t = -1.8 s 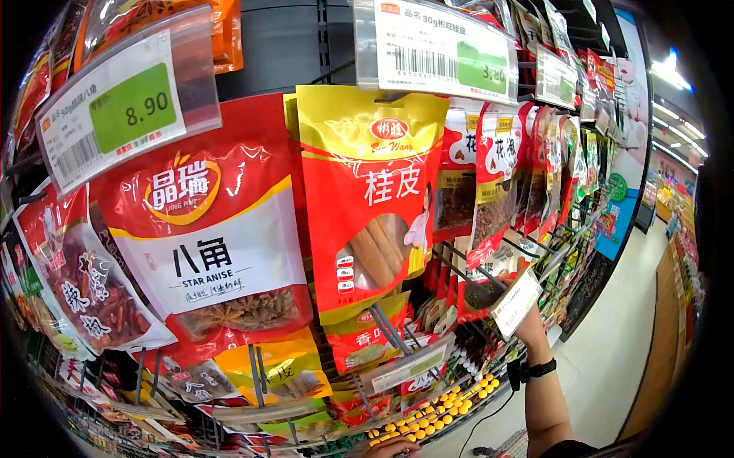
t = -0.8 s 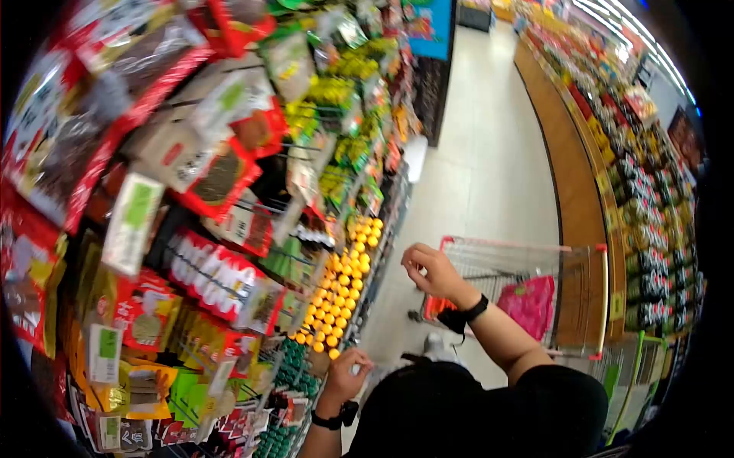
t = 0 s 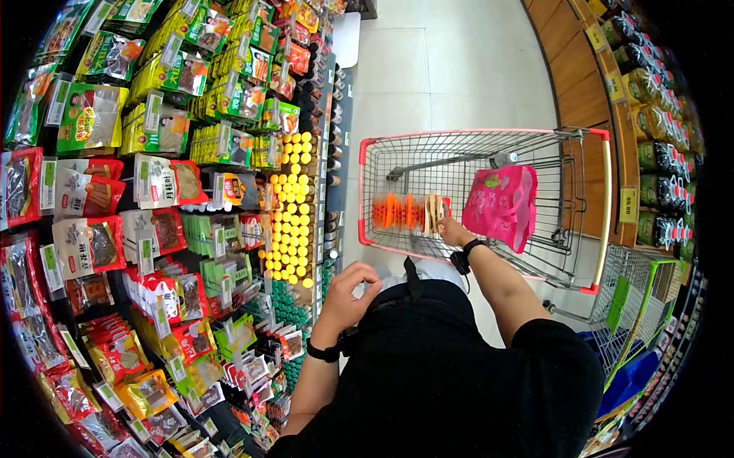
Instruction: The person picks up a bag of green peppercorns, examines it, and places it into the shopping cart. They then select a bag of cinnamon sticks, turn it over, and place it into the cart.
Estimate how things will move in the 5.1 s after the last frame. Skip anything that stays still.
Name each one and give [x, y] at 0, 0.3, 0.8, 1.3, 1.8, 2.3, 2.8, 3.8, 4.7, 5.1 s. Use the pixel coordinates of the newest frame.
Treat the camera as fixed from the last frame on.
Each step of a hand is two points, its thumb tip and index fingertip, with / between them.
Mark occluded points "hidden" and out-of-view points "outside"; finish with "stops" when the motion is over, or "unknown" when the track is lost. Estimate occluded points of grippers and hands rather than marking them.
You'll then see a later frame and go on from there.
cream and red green-peppercorn bag: [444, 214] [439, 210] [439, 204] [321, 204] [214, 336] [195, 305] [205, 310] [170, 306] [177, 304] [172, 309]
left hand: [381, 283]/[374, 283] [380, 284]/[374, 282] [361, 288]/[357, 286] [303, 290]/[293, 277] [224, 356]/[211, 332] [220, 334]/[208, 331] [233, 340]/[214, 310] [200, 332]/[182, 320] [204, 332]/[193, 318] [197, 339]/[187, 326]
right hand: [441, 231]/[436, 225] [434, 229]/[435, 226] [438, 194]/[445, 193] [325, 215]/[325, 212] [203, 329]/[206, 322] [212, 344]/[216, 323] [215, 342]/[216, 326] [192, 335]/[196, 326] [195, 326]/[179, 303] [193, 317]/[189, 297]

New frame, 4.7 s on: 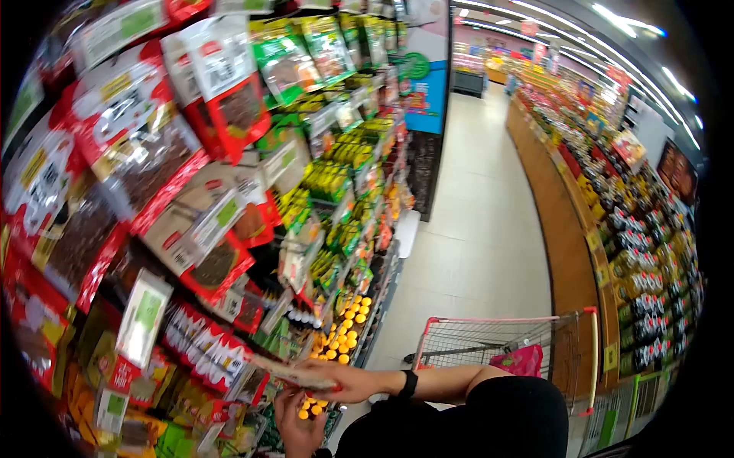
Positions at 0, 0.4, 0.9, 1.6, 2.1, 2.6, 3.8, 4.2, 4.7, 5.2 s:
cream and red green-peppercorn bag: [294, 374] [276, 377] [301, 366] [283, 371] [307, 365] [285, 374] [344, 340] [330, 336] [291, 348] [296, 348]
left hand: [322, 410]/[300, 395] [304, 416]/[284, 400] [322, 418]/[298, 395] [307, 407]/[302, 399] [329, 411]/[299, 390] [319, 411]/[307, 398] [366, 406]/[345, 375] [347, 397]/[311, 370] [298, 393]/[267, 375] [325, 394]/[304, 379]
right hand: [316, 401]/[296, 375] [313, 393]/[307, 374] [318, 417]/[292, 386] [312, 384]/[311, 357] [327, 415]/[306, 383] [318, 378]/[316, 351] [365, 356]/[323, 361] [329, 363]/[325, 372] [336, 375]/[313, 359] [331, 414]/[301, 368]

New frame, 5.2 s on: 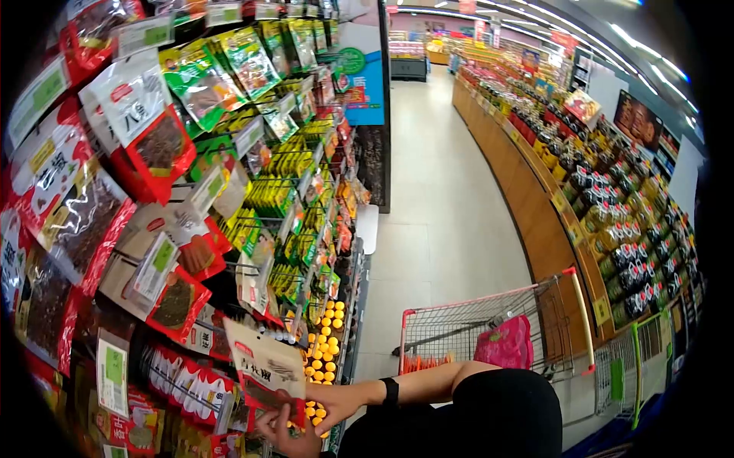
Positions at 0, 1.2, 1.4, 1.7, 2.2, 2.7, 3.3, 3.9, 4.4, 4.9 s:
cream and red green-peppercorn bag: [266, 373] [243, 386] [246, 391] [244, 401] [235, 315] [232, 334] [234, 328] [232, 314] [217, 315] [217, 309]
left hand: [306, 413]/[281, 403] [297, 430]/[260, 413] [299, 433]/[282, 422] [276, 434]/[291, 444] [290, 442]/[290, 438] [298, 437]/[297, 439] [301, 442]/[302, 449] [311, 431]/[309, 442] [311, 437]/[305, 448] [304, 451]/outside
right hand: [317, 432]/[277, 391] [279, 394]/[258, 365] [279, 393]/[255, 373] [281, 401]/[256, 389] [269, 321]/[253, 302] [269, 340]/[250, 333] [268, 321]/[252, 310] [271, 311]/[262, 297] [247, 303]/[235, 289] [239, 293]/[226, 282]

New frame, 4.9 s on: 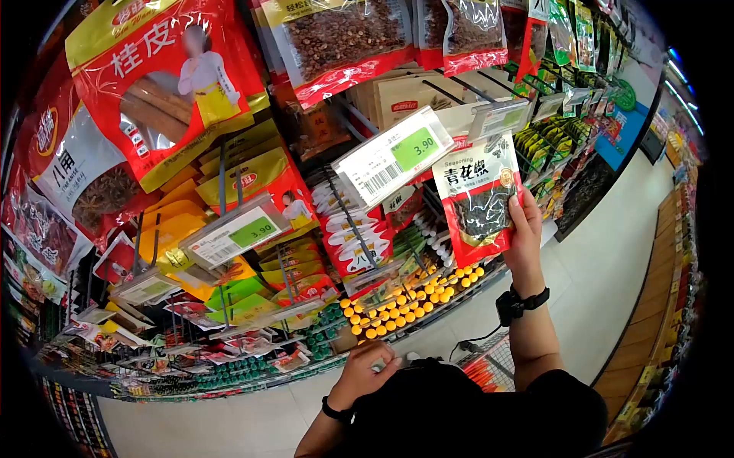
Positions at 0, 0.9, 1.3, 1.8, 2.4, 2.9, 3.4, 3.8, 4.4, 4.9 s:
cream and red green-peppercorn bag: [478, 192] [470, 186] [455, 167] [419, 137] stops
cream and red green-peppercorn bag: hidden hidden hidden hidden [510, 401] [507, 397] [500, 397] [528, 383] [437, 344] [396, 323]
left hand: [399, 358]/[386, 363] [367, 357]/[361, 358] [379, 363]/[372, 362] [426, 380]/[420, 376] [527, 411]/[530, 406] [543, 406]/[543, 402] [524, 405]/[525, 401] [494, 393]/[495, 387] [388, 354]/[399, 328] [370, 345]/[365, 331]
right hand: [512, 198]/[504, 180] [505, 182]/[504, 176] [479, 168]/[479, 168] [531, 292]/[540, 286] [534, 402]/[532, 405] [487, 403]/[488, 405] [492, 398]/[493, 398] [524, 376]/[521, 379] [476, 330]/[483, 334] [459, 329]/[465, 316]

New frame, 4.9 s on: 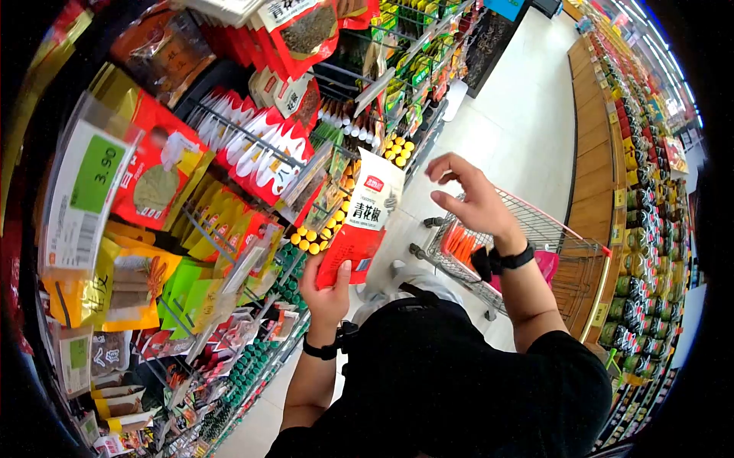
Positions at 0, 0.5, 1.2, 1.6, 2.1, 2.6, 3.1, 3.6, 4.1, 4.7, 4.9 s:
cream and red green-peppercorn bag: [361, 220] [413, 168] [368, 125] [369, 71] [357, 34] [391, 28] [396, 29] [423, 30] [424, 20] [320, 31] [320, 31]
left hand: [346, 263]/[331, 250] [427, 262]/[386, 205] [400, 178]/[372, 165] [410, 183]/[389, 167] [404, 194]/[389, 182] [394, 202]/[380, 190] [389, 222]/[381, 202] [374, 233]/[369, 214] [374, 233]/[369, 212] [382, 252]/[374, 231] [384, 259]/[379, 239]
right hand: [435, 194]/[433, 177] [434, 221]/[417, 208] [416, 166]/[404, 127] [418, 100]/[398, 75] [398, 45]/[377, 32] [430, 30]/[400, 21] [442, 34]/[416, 21] [460, 31]/[435, 17] [457, 14]/[432, 1] [387, 51]/[397, 15] [394, 90]/[402, 61]

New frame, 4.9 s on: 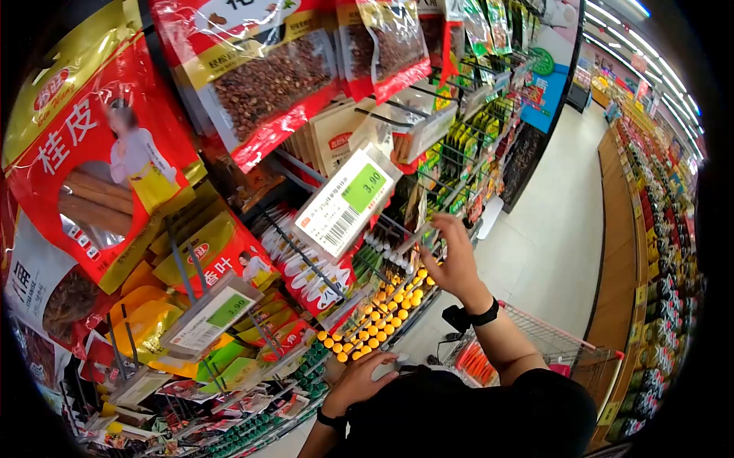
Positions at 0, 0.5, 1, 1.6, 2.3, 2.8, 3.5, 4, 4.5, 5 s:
cream and red green-peppercorn bag: hidden hidden hidden [494, 371] [508, 376] [465, 379] [397, 421] [372, 404] [357, 425] [378, 431]
left hand: [397, 373]/[396, 356] [412, 369]/[409, 366] [452, 387]/[448, 385] [493, 383]/[493, 381] [479, 381]/[477, 380] [425, 399]/[414, 385] [389, 439]/[392, 427] [404, 455]/[379, 430] outside/[351, 444] [378, 452]/[369, 447]
right hand: [426, 248]/[435, 225] [475, 322]/[475, 316] [506, 328]/[506, 325] [491, 379]/[490, 375] [508, 364]/[513, 364] [475, 375]/[483, 379] [426, 413]/[417, 396] [402, 444]/[393, 399] [386, 443]/[378, 426] [388, 433]/[382, 414]

